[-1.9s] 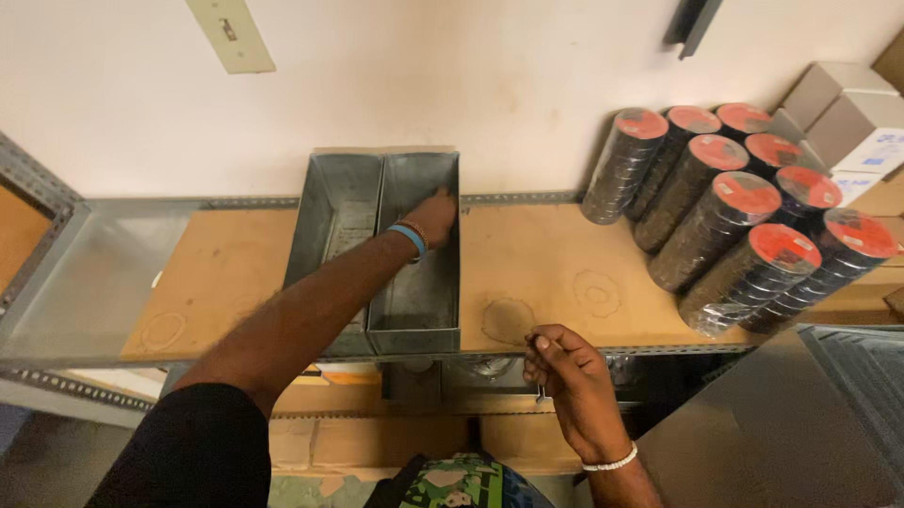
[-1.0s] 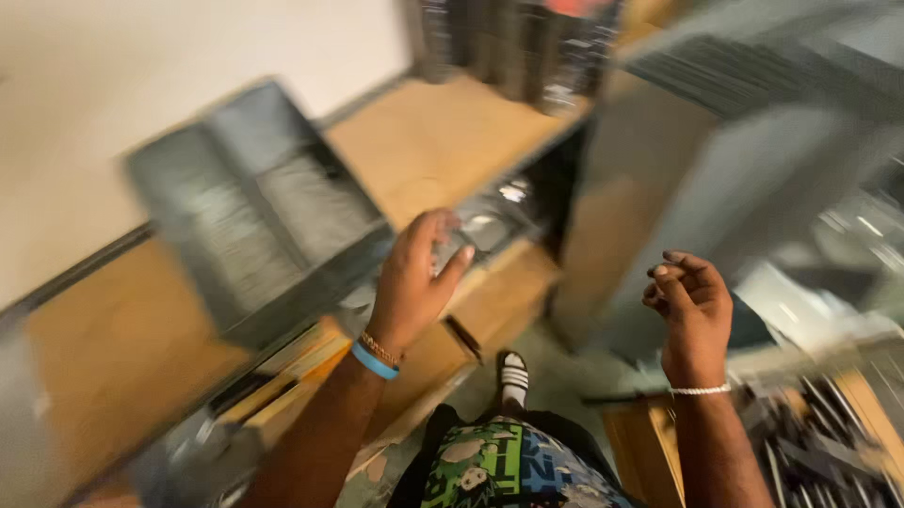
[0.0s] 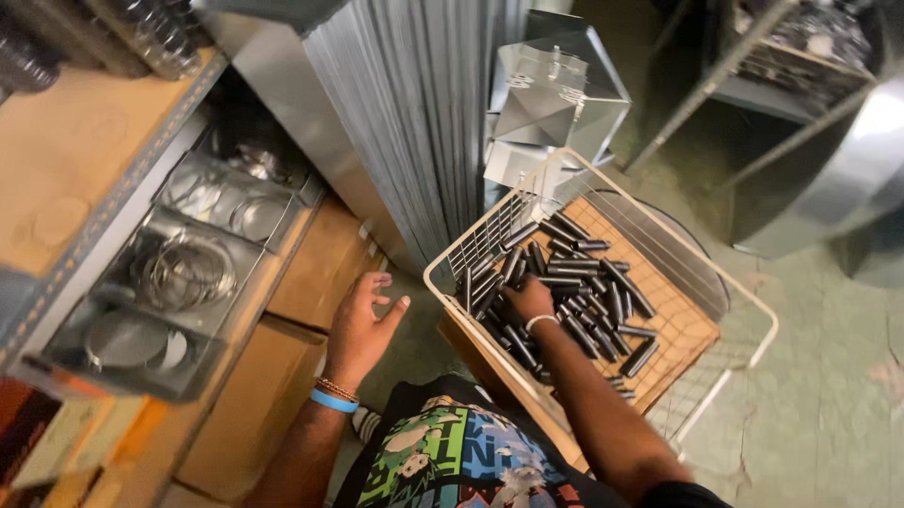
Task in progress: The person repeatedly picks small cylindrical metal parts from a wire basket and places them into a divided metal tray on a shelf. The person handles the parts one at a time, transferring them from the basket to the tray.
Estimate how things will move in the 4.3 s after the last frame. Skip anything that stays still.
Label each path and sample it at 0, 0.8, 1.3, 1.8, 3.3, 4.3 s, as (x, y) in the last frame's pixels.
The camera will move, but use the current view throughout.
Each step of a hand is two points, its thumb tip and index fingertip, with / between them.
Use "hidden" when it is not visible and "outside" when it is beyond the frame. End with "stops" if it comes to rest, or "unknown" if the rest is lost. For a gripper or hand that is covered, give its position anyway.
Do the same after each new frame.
short black metal pipe: hidden (447, 261) (235, 368) outside outside outside
left hand: (405, 300)/(388, 279) (373, 362)/(341, 294) (227, 422)/(172, 332) outside (175, 270)/(155, 245) (401, 349)/(387, 333)
right hand: (499, 288)/(517, 284) (458, 245)/(470, 231) (225, 331)/(227, 308) (95, 228)/(98, 222) (351, 234)/(362, 224) (539, 315)/(545, 305)

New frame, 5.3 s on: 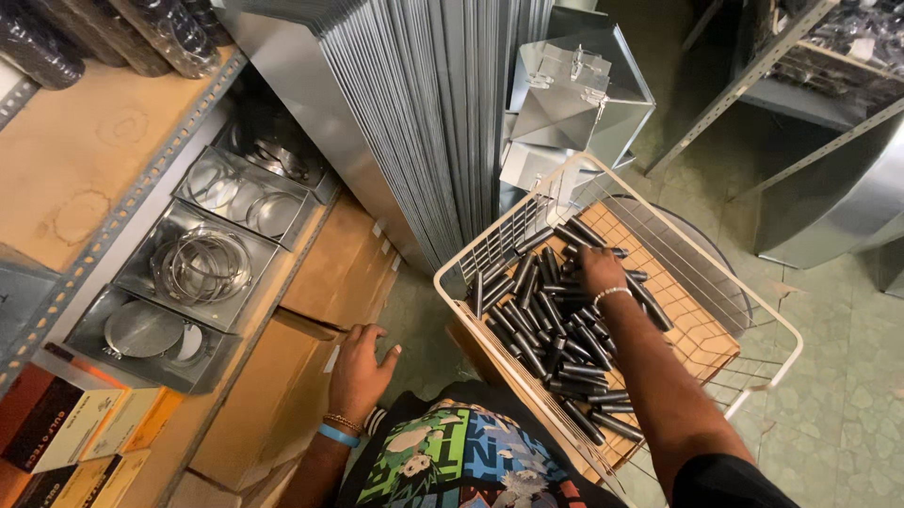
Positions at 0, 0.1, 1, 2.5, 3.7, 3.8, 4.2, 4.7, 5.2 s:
short black metal pipe: hidden hidden (192, 370) hidden hidden hidden hidden hidden outside
left hand: (396, 352)/(385, 338) (390, 350)/(378, 334) (237, 418)/(169, 324) outside (353, 354)/(347, 324) (371, 360)/(366, 333) (432, 367)/(422, 341) (428, 390)/(415, 366) (419, 410)/(404, 336)
right hand: (577, 273)/(582, 258) (586, 262)/(585, 251) (215, 337)/(214, 327) (101, 173)/(103, 176) (538, 344)/(551, 331) (565, 353)/(579, 344) (531, 361)/(530, 332) (532, 348)/(528, 336) (482, 309)/(492, 283)

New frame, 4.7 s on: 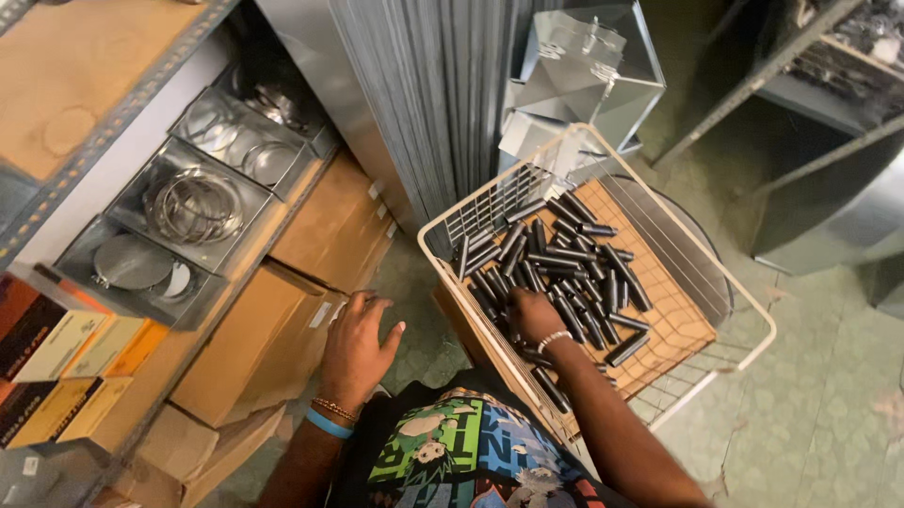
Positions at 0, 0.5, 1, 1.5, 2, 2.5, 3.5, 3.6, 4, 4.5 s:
short black metal pipe: hidden (446, 275) (207, 309) outside hidden hidden outside stops
left hand: (400, 330)/(390, 307) (386, 342)/(378, 269) (239, 356)/(210, 267) (42, 245)/outside outside outside (270, 240)/(263, 214) (307, 253)/(302, 228) (386, 282)/(382, 264) (378, 306)/(368, 293)
right hand: (512, 312)/(510, 300) (462, 260)/(476, 237) (246, 273)/(248, 257) (123, 210)/(129, 202) (74, 112)/(73, 112) (68, 78)/(67, 90) (417, 218)/(418, 213) (462, 237)/(466, 232) (522, 284)/(532, 276) (459, 263)/(475, 262)

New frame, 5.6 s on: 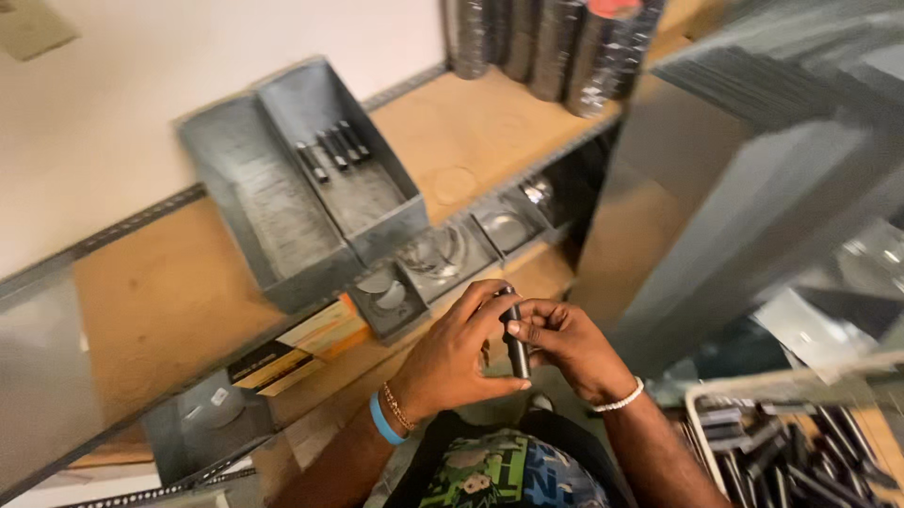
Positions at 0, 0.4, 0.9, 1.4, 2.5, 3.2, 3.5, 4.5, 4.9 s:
short black metal pipe: (516, 339) (363, 172) hidden hidden hidden (327, 156) (327, 156) (327, 156) hidden
short black metal pipe: hidden hidden hidden hidden hidden hidden (711, 404) (392, 225) (350, 147)
left hand: (529, 385)/(524, 296) (381, 201)/(344, 122) (329, 181)/(322, 166) (344, 143)/(340, 138) (642, 388)/(651, 364) (634, 446)/(629, 417) (620, 442)/(610, 395) (419, 258)/(392, 181) (363, 180)/(342, 128)
right hand: (509, 326)/(505, 323) (483, 232)/(474, 229) (486, 161)/(478, 165) (514, 149)/(493, 161) (763, 458)/(774, 462) (685, 406)/(698, 424) (723, 398)/(716, 410) (491, 267)/(474, 268) (483, 192)/(471, 200)

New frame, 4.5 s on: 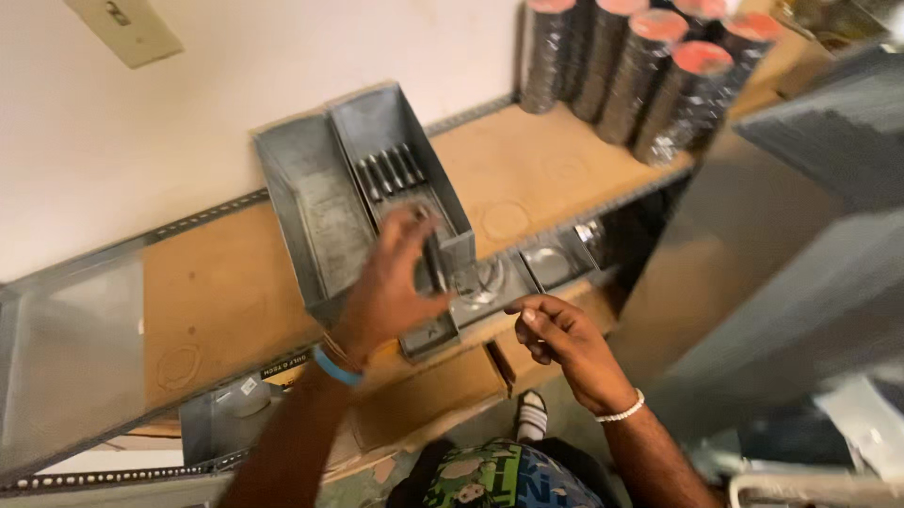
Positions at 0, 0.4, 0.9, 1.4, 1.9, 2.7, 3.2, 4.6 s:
short black metal pipe: (432, 258) (404, 164) stops
left hand: (455, 296)/(439, 216) (410, 202)/(397, 149) (411, 193)/(415, 135) (409, 145)/(399, 144) (604, 347)/(612, 321) (679, 500)/(675, 471) (622, 478)/(613, 452) (446, 237)/(409, 163)
right hand: (528, 315)/(509, 311) (529, 234)/(515, 239) (529, 207)/(518, 219) (554, 230)/(540, 241) (730, 395)/(704, 388) (733, 474)/(741, 477) (727, 457)/(752, 477) (520, 223)/(515, 214)

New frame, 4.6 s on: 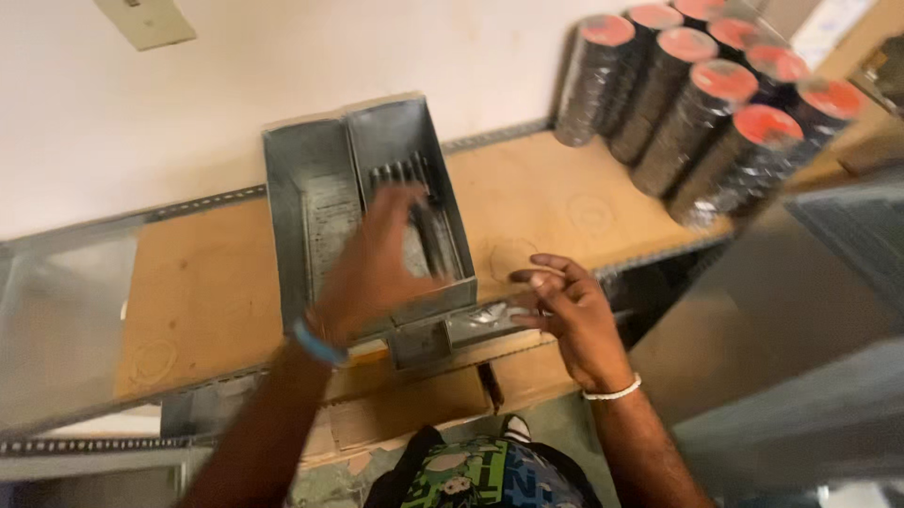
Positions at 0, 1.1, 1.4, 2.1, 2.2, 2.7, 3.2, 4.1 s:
short black metal pipe: (429, 240) (410, 184) (406, 173) stops
short black metal pipe: hidden hidden hidden hidden hidden hidden outside (404, 454)
left hand: (451, 280)/(424, 194) (457, 202)/(454, 170) (553, 384)/(567, 348) outside outside outside outside outside/(411, 416)
right hand: (534, 278)/(532, 260) (647, 290)/(607, 289) (698, 446)/(668, 433) outside outside outside outside (429, 414)/(443, 370)

